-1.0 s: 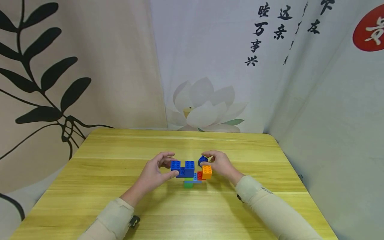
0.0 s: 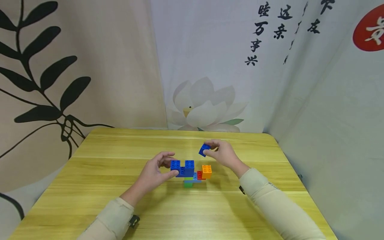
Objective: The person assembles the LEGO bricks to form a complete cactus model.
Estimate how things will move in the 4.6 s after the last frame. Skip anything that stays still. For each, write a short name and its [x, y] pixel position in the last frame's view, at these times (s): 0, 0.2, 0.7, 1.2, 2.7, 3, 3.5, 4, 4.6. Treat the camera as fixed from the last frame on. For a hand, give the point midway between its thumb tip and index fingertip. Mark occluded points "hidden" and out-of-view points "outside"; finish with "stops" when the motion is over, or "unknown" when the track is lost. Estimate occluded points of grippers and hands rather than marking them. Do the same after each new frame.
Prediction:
small blue square brick: [205, 150] [200, 146] [192, 157] [191, 160] stops
right hand: [200, 148] [196, 145] [186, 155] [185, 158] [185, 161] stops

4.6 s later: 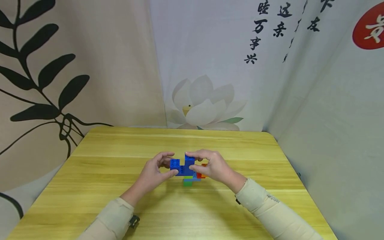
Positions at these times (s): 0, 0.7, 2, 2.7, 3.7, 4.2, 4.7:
right hand: [185, 161] [184, 162] [185, 161] [195, 159] [204, 167] stops

